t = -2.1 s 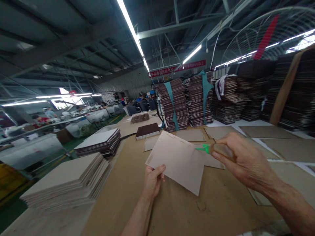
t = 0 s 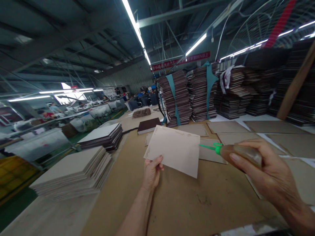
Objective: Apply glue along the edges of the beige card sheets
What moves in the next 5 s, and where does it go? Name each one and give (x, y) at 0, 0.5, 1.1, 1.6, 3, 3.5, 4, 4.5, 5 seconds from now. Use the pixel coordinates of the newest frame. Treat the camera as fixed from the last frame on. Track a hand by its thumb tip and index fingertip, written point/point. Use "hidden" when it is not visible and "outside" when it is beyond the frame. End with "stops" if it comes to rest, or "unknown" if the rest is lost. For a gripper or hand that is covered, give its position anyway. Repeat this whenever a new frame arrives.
glue bottle with green nozzle: (238, 154) (230, 164) (227, 173) (228, 170) (226, 182) (227, 173) (212, 161) (170, 153) (174, 148)
left hand: (165, 156)/(159, 154) (165, 156)/(159, 154) (164, 156)/(159, 154) (165, 156)/(159, 154) (165, 156)/(159, 155) (165, 157)/(160, 152) (167, 158)/(164, 155) (167, 157)/(167, 158) (169, 158)/(168, 159)
right hand: (231, 154)/(234, 150) (226, 170)/(226, 163) (222, 179)/(221, 173) (224, 173)/(222, 166) (222, 183)/(220, 176) (223, 176)/(222, 168) (201, 159)/(203, 150) (167, 152)/(168, 148) (168, 151)/(170, 148)

